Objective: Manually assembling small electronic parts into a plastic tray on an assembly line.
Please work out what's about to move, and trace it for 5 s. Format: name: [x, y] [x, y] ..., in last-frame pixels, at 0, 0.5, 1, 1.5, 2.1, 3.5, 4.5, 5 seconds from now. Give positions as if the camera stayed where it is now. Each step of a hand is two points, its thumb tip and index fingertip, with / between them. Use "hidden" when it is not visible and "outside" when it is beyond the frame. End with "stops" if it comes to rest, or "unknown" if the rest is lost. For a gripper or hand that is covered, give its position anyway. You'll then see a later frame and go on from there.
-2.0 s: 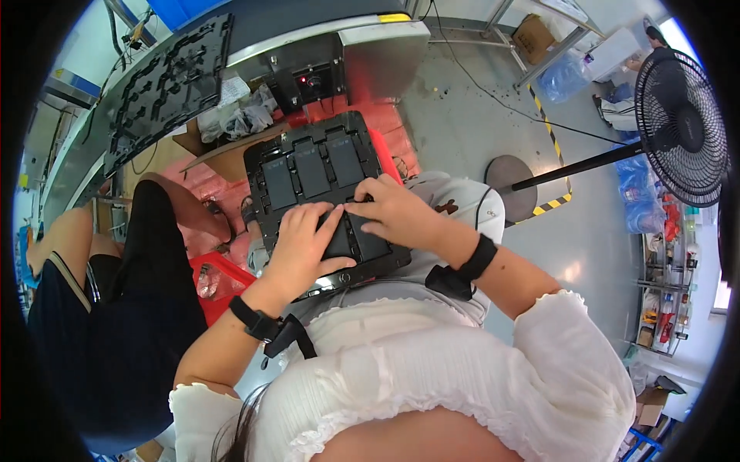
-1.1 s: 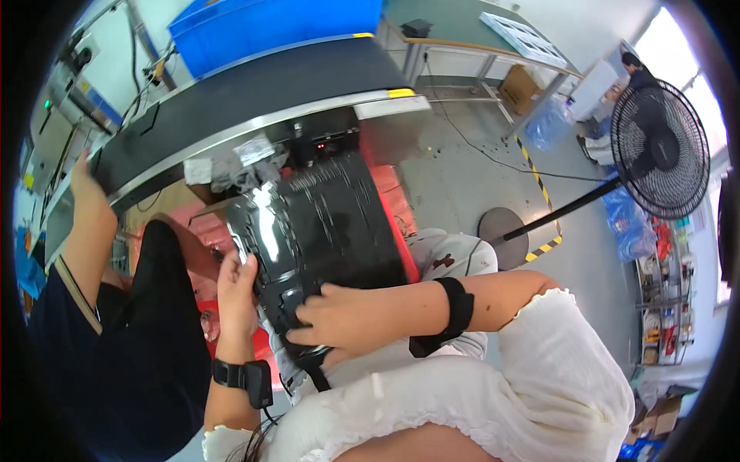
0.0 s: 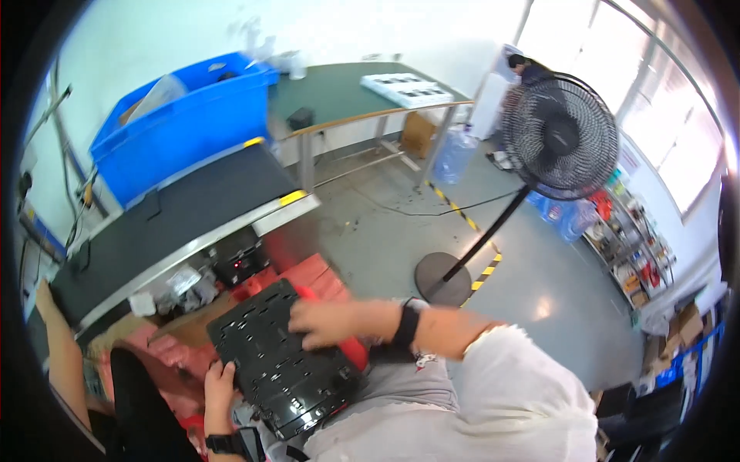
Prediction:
flat black rectangular part: [145, 206] [145, 206] [211, 174] [260, 314] [266, 334] stops
flat black rectangular part: [79, 256] [79, 256] [132, 223] [172, 214] [245, 344] stops
flat black rectangular part: hidden [67, 254] [67, 254] [67, 254] [67, 254] [282, 306] [288, 321] [288, 321]
flat black rectangular part: hidden hidden hidden hidden [85, 264] [141, 215] [283, 405] [282, 406]
left hand: [231, 365]/[236, 364] [162, 282]/[160, 270] [132, 236]/[131, 208] [183, 224]/[163, 201] [266, 365]/[243, 327] [146, 224]/[141, 201] [308, 418]/[282, 388] [302, 410]/[281, 388]
right hand: [307, 345]/[291, 324] [217, 175]/[207, 144] [211, 189]/[205, 170] [262, 315]/[255, 306] [251, 308]/[240, 291] [285, 302]/[273, 294] [438, 295]/[406, 264] [152, 125]/[154, 125]

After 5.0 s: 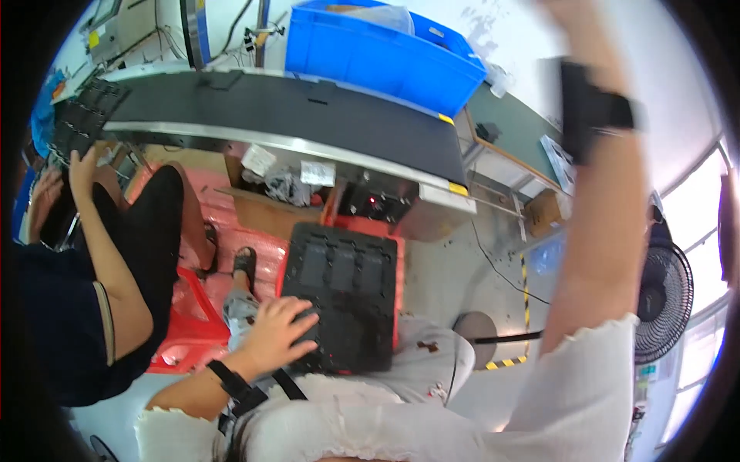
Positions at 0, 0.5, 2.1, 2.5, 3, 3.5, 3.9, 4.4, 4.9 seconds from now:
black plastic tray: [83, 119] [83, 119] [83, 119] [297, 125] [355, 307] [347, 302] [341, 304] [339, 300] [341, 297]
flat black rectangular part: [320, 92] [375, 108] [366, 338] [368, 342] hidden hidden hidden hidden hidden
flat black rectangular part: [222, 80] [222, 80] [341, 333] [337, 337] hidden hidden hidden hidden hidden
left hand: [311, 349]/[312, 319] [288, 88]/[287, 67] [330, 340]/[336, 307] [243, 130]/[254, 138] [283, 304]/[266, 305] [288, 297]/[273, 295] [302, 305]/[293, 288] [308, 324]/[300, 295] [313, 325]/[297, 298]
right hand: [408, 37]/[403, 38] [376, 125]/[389, 105] [365, 360]/[364, 335] [371, 332]/[371, 319] [373, 304]/[392, 291] [378, 288]/[388, 286] [370, 302]/[380, 285] [383, 304]/[386, 293] [355, 59]/[361, 55]

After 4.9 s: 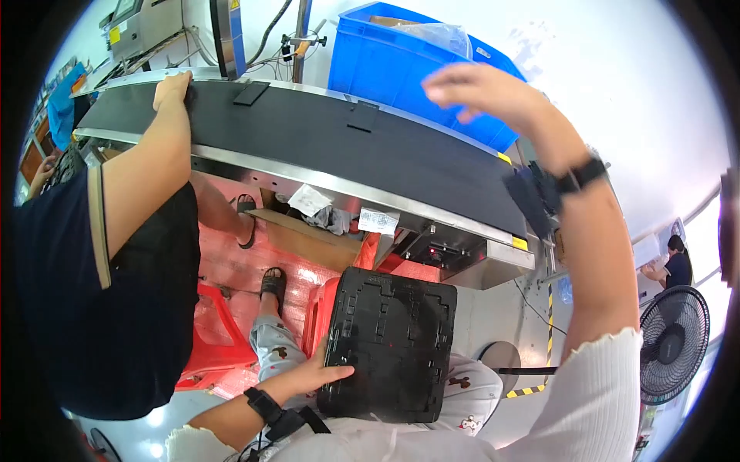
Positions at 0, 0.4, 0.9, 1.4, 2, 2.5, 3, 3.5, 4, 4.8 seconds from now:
flat black rectangular part: [363, 117] [411, 127] [406, 305] [385, 325] [398, 321] stops
flat black rectangular part: [251, 92] [251, 92] [325, 98] [361, 124] [361, 314] [369, 315] stops
flat black rectangular part: hidden [212, 91] [212, 91] [212, 91] [212, 91] [212, 91] [452, 176] [422, 324] [428, 327] [428, 327]
flat black rectangular part: hidden hidden hidden [217, 97] [217, 97] [217, 97] [307, 100] [311, 136] [344, 385] [352, 383]
flat black rectangular part: hidden hidden hidden hidden hidden [217, 92] [217, 92] [217, 92] [217, 92] [401, 123]
left hand: [358, 370]/[336, 336] [330, 259]/[305, 197] [326, 110]/[339, 92] [373, 148]/[368, 110] [357, 336]/[372, 301] [361, 328]/[377, 297] [309, 106]/[319, 87] [322, 160]/[319, 114] [337, 411]/[359, 369] [357, 174]/[364, 146]
right hand: [431, 99]/[429, 89] [416, 140]/[422, 120] [410, 303]/[406, 283] [380, 351]/[384, 309] [416, 296]/[425, 256] [388, 104]/[395, 81] [451, 176]/[449, 168] [418, 316]/[417, 299] [442, 310]/[442, 287] [416, 111]/[424, 100]

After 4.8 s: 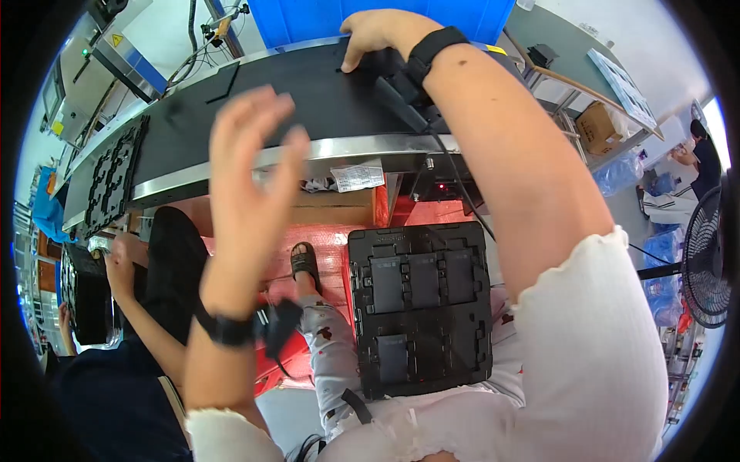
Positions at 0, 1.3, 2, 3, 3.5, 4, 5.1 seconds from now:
black plastic tray: [116, 176] [116, 176] [257, 165] [416, 305] [424, 310] stops
flat black rectangular part: [350, 55] [464, 348] [464, 348] hidden hidden hidden hidden
flat black rectangular part: [221, 83] [431, 352] [429, 361] hidden hidden hidden hidden
flat black rectangular part: hidden hidden [224, 74] [224, 74] [224, 74] [314, 54] [387, 286]
left hand: [300, 141]/[291, 107] [425, 368]/[436, 327] [398, 328]/[374, 293] [342, 307]/[340, 291] [364, 318]/[356, 308] [373, 320]/[362, 300] [379, 335]/[393, 297]
right hand: [357, 35]/[363, 20] [489, 285]/[496, 248] [362, 235]/[354, 213] [429, 345]/[431, 297] [305, 54]/[306, 47] [329, 65]/[328, 32] [307, 47]/[315, 15]

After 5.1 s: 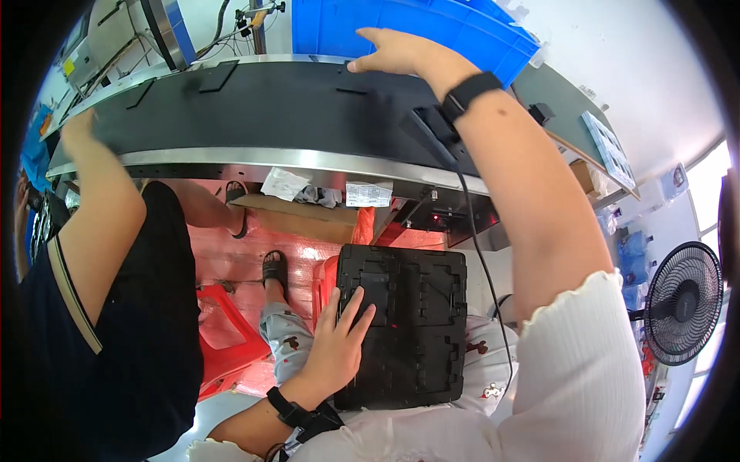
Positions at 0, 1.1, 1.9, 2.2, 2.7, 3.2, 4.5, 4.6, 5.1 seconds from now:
flat black rectangular part: [216, 77] [325, 77] [432, 291] [443, 297] stops
flat black rectangular part: [139, 94] [139, 94] [139, 94] [139, 94] [416, 85] [395, 355] [404, 370] stops
flat black rectangular part: hidden [284, 74] [284, 74] [284, 74] [284, 74] [359, 90] [367, 371] stops
flat black rectangular part: hidden hidden hidden [159, 82] [159, 82] [159, 82] [159, 82] [380, 86] [467, 112]
left hand: [354, 342]/[373, 308] [333, 97]/[331, 61] [423, 316]/[433, 279] [429, 317]/[437, 282] [251, 67]/[265, 39] [321, 79]/[321, 51] [367, 389]/[373, 361] [368, 389]/[375, 361] [344, 360]/[342, 331]
right hand: [348, 67]/[360, 39] [422, 309]/[424, 281] [551, 225]/[561, 201] [413, 39]/[419, 26] [410, 84]/[407, 61] [403, 360]/[396, 339] [353, 69]/[369, 31] [358, 86]/[367, 52] [423, 98]/[442, 79]

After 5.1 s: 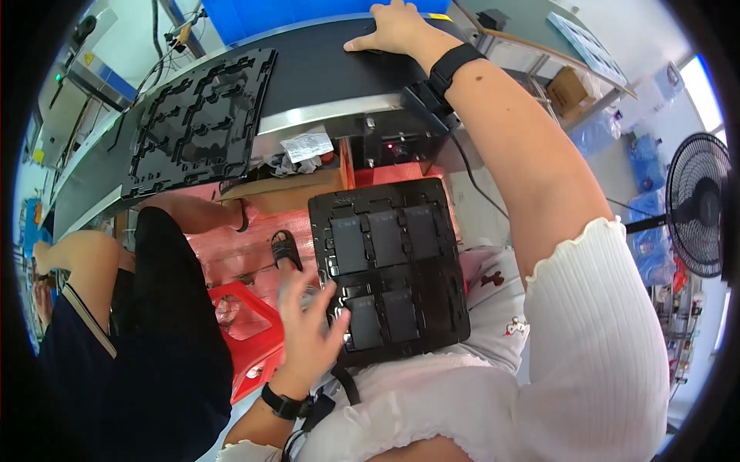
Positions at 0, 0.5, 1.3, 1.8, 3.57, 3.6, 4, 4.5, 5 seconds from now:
black plastic tray: [202, 121] [243, 98] [379, 262] [385, 261] [398, 265] stops
flat black rectangular part: [382, 35] [427, 266] hidden hidden hidden hidden hidden hidden hidden
flat black rectangular part: [114, 133] [114, 133] [114, 133] [114, 133] [386, 227] [383, 228] [398, 225] stops
flat black rectangular part: hidden hidden [136, 127] [136, 127] [338, 69] [346, 90] [348, 247] [359, 244] hidden
flat black rectangular part: hidden hidden hidden hidden [208, 76] [208, 76] [208, 76] [208, 76] [378, 28]
left hand: [342, 315]/[331, 285] [210, 136]/[224, 135] [315, 297]/[311, 283] [324, 297]/[326, 287] [342, 97]/[325, 45] [348, 118]/[332, 59] [350, 278]/[355, 221] [366, 276]/[364, 226] [370, 234]/[381, 197]
right hand: [358, 41]/[374, 18] [435, 271]/[414, 244] [428, 271]/[446, 235] [432, 251]/[447, 217] [391, 257]/[372, 212] [390, 259]/[369, 214] [402, 227]/[381, 193] [330, 19]/outside [363, 2]/outside

